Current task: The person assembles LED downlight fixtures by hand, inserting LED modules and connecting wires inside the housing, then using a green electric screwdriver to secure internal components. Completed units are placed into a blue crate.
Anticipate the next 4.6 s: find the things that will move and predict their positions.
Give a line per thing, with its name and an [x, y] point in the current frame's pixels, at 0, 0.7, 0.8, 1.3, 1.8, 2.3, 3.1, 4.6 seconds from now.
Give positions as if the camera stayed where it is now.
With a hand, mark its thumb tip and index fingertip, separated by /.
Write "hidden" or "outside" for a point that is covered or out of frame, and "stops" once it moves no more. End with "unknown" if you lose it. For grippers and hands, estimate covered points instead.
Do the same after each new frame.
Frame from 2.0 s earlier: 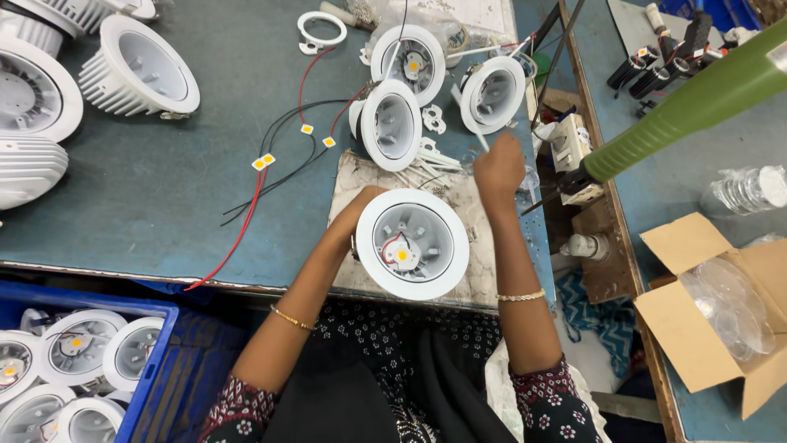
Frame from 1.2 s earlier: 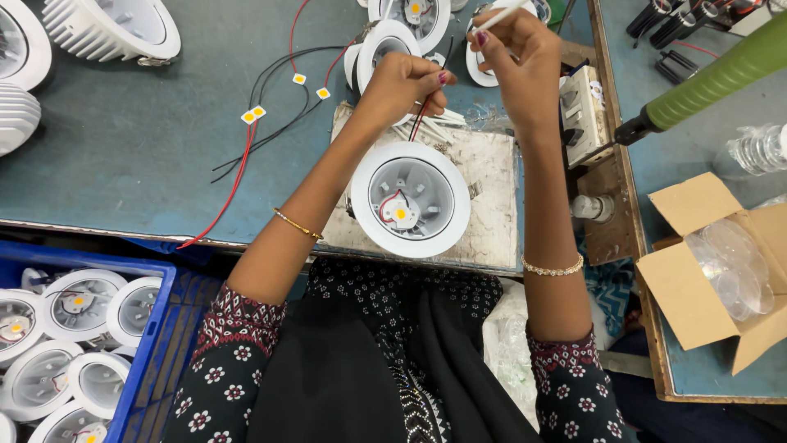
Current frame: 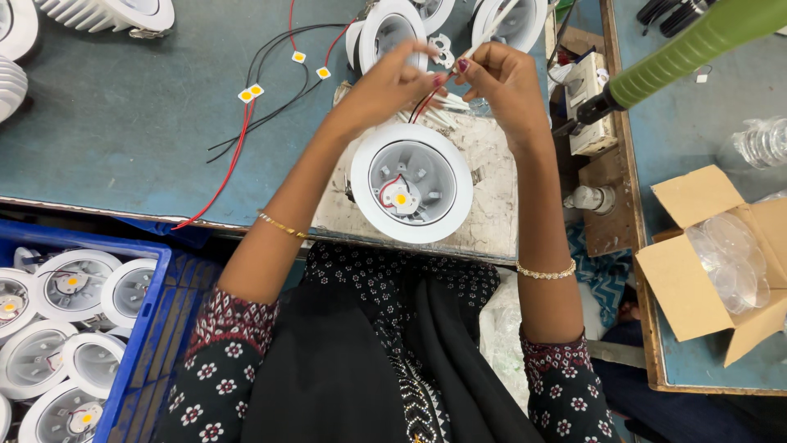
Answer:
white round LED downlight housing with wires: [411, 183] [416, 187] [415, 189] [419, 198] [428, 220] [428, 213] [429, 210] [433, 206]
thin white wire sleeve tube: [491, 30] [425, 108] [412, 117] [418, 119] [434, 136] [451, 126] [427, 129] [458, 126]
left hand: [436, 81]/[438, 67] [385, 116]/[393, 129] [356, 123]/[357, 112] [394, 210]/[372, 168] [393, 230]/[381, 183] [393, 221]/[384, 176] [394, 218]/[385, 173] [396, 215]/[387, 172]
right hand: [464, 63]/[459, 69] [419, 134]/[419, 141] [413, 146]/[409, 149] [419, 149]/[408, 143] [431, 165]/[421, 159] [438, 177]/[430, 174] [442, 180]/[431, 171] [447, 169]/[436, 160]

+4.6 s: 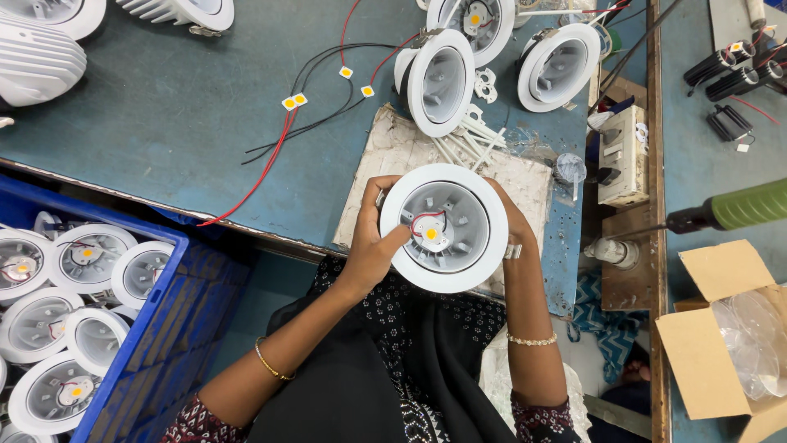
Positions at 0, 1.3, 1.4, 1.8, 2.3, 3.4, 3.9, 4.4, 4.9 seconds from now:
white round LED downlight housing with wires: [444, 229] [443, 228] [443, 228] [443, 227] [441, 228] [441, 220] [446, 223] [447, 210] [447, 210]
thin white wire sleeve tube: [484, 153] [464, 146] [448, 148] [494, 153] [486, 156] [462, 138] [478, 142] [581, 46] [628, 39]
left hand: [405, 231]/[404, 186] [405, 230]/[404, 187] [406, 230]/[404, 187] [407, 228]/[404, 184] [402, 230]/[402, 185] [405, 219]/[402, 177] [384, 164]/[419, 170] [474, 141]/[485, 146] [477, 104]/[486, 106]
right hand: [466, 193]/[456, 182] [464, 202]/[454, 190] [466, 198]/[454, 186] [473, 188]/[464, 182] [463, 202]/[458, 203] [463, 194]/[459, 197] [462, 176]/[459, 179] [557, 75]/[544, 68] [628, 46]/[614, 30]

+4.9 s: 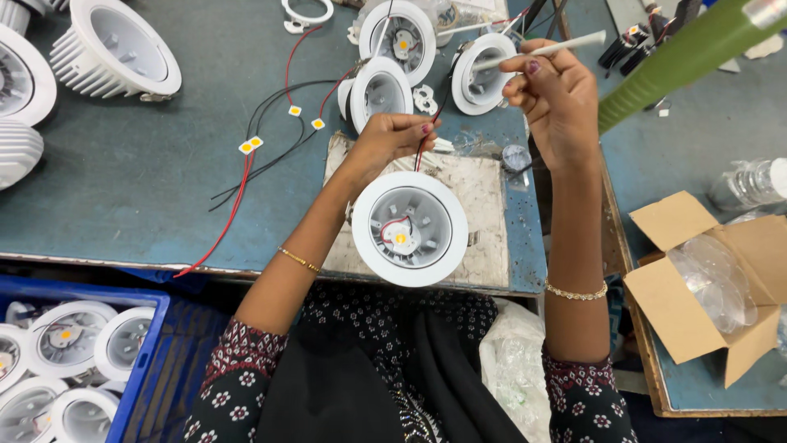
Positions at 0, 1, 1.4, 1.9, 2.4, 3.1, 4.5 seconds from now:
white round LED downlight housing with wires: [409, 229] [409, 229] [409, 229] [409, 229] [409, 229] [408, 229] [319, 286]
thin white wire sleeve tube: [541, 50] [500, 63] [498, 65] [486, 84] [474, 94] [485, 95] [403, 234]
left hand: [427, 126]/[436, 126] [435, 124]/[439, 124] [438, 124]/[441, 124] [437, 120]/[444, 120] [434, 118]/[441, 121] [411, 170]/[427, 174] [256, 295]/[296, 242]
right hand: [542, 57]/[527, 45] [542, 27]/[523, 53] [535, 28]/[517, 48] [507, 48]/[495, 71] [497, 59]/[485, 83] [458, 116]/[452, 119] [366, 261]/[359, 248]

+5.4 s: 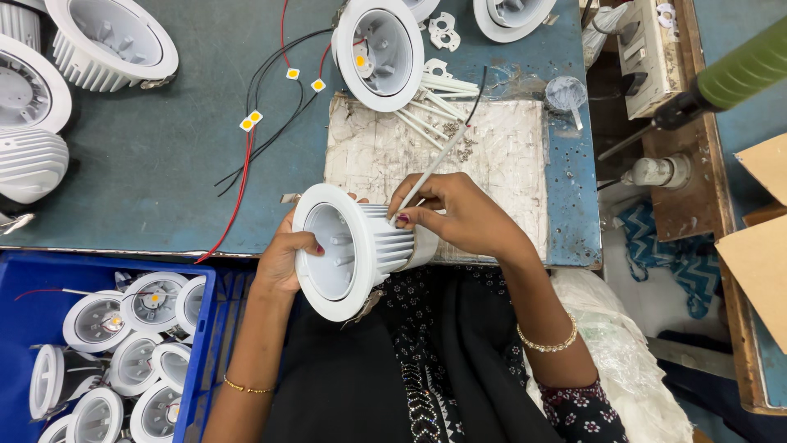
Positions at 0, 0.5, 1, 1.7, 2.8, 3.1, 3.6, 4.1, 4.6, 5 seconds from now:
white round LED downlight housing with wires: [357, 250] [354, 251] [353, 252] [359, 248] [430, 210] [431, 210] [434, 211] [428, 211] stops
thin white wire sleeve tube: [429, 172] [427, 174] [444, 187] [444, 166] [453, 126] [459, 129] [442, 114] stops
left hand: [312, 254]/[346, 202] [309, 255]/[344, 203] [309, 255]/[344, 201] [321, 249]/[336, 199] [399, 197]/[376, 161] [398, 208]/[386, 172] [409, 212]/[403, 175] [424, 219]/[419, 216] [424, 222]/[417, 217] [427, 213]/[420, 214]
right hand: [402, 219]/[393, 213] [400, 218]/[391, 213] [397, 225]/[395, 222] [410, 214]/[411, 212] [461, 168]/[447, 165] [468, 164]/[453, 166] [481, 139]/[466, 148] [478, 216]/[456, 200] [469, 220]/[448, 208] [477, 96]/[471, 105]

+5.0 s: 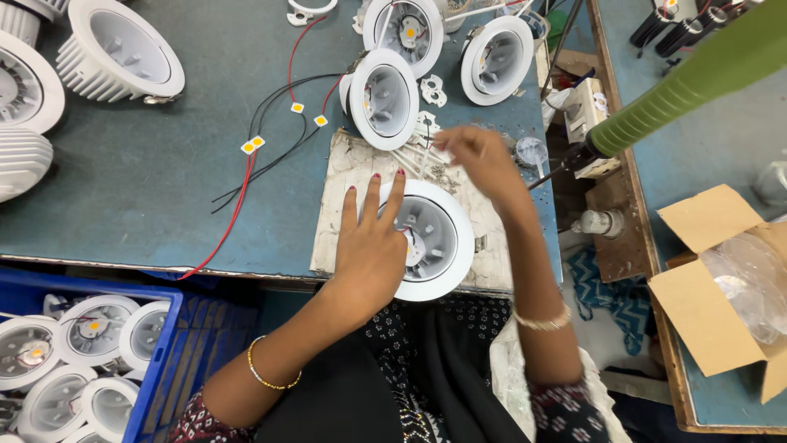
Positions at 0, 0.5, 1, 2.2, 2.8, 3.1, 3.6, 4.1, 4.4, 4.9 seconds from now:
small metal screw: hidden hidden hidden [456, 168] [461, 212] [468, 256] [465, 271] [464, 280] [465, 287] [479, 248]
left hand: [396, 251]/[389, 251] [392, 251]/[385, 249] [388, 249]/[382, 249] [390, 234]/[410, 222] [384, 250]/[406, 234] [452, 282]/[460, 250] [455, 285]/[462, 259] [455, 294]/[461, 268] [456, 298]/[462, 275] [352, 253]/[359, 239]
right hand: [444, 150]/[439, 156] [442, 135]/[439, 126] [441, 136]/[441, 131] [456, 174]/[457, 165] [462, 219]/[481, 194] [461, 260]/[511, 226] [461, 273]/[516, 242] [461, 284]/[514, 251] [461, 290]/[511, 253] [478, 253]/[487, 245]

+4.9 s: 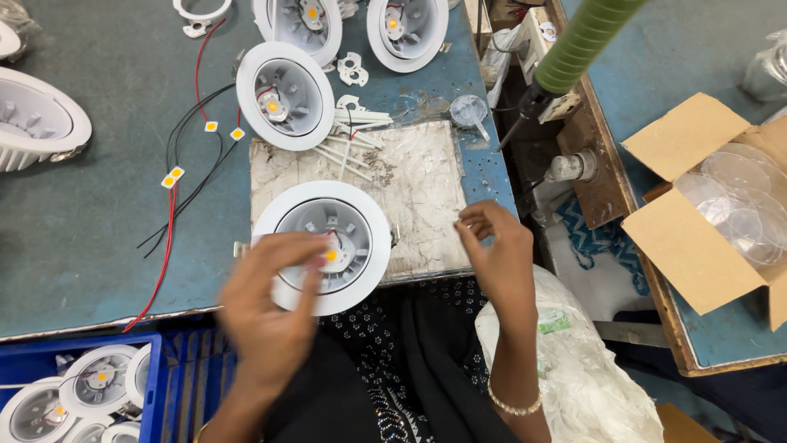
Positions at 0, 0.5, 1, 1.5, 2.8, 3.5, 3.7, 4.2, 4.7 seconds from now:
white round LED downlight housing with wires: [322, 247] [309, 260] [319, 276] [332, 280] [351, 235] stops
green electric screwdriver: [575, 44] [575, 44] [575, 44] [575, 44] [575, 44] [701, 33] [707, 106] [650, 150] [646, 149]
small metal screw: [457, 221] hidden hidden hidden [422, 238] [449, 249] [456, 250] [415, 248] [420, 251]
left hand: [313, 261]/[315, 246] [251, 259]/[239, 249] [263, 268]/[249, 262] [275, 269]/[260, 265] [423, 254]/[425, 218] [447, 255]/[440, 247] [449, 259]/[451, 246] [412, 262]/[408, 249] [416, 262]/[415, 250]
right hand: [457, 227]/[465, 216] [441, 203]/[441, 198] [391, 202]/[386, 188] [395, 200]/[397, 195] [423, 244]/[433, 231] outside/[688, 16] outside/[700, 67] outside/[750, 44] outside/[742, 62]

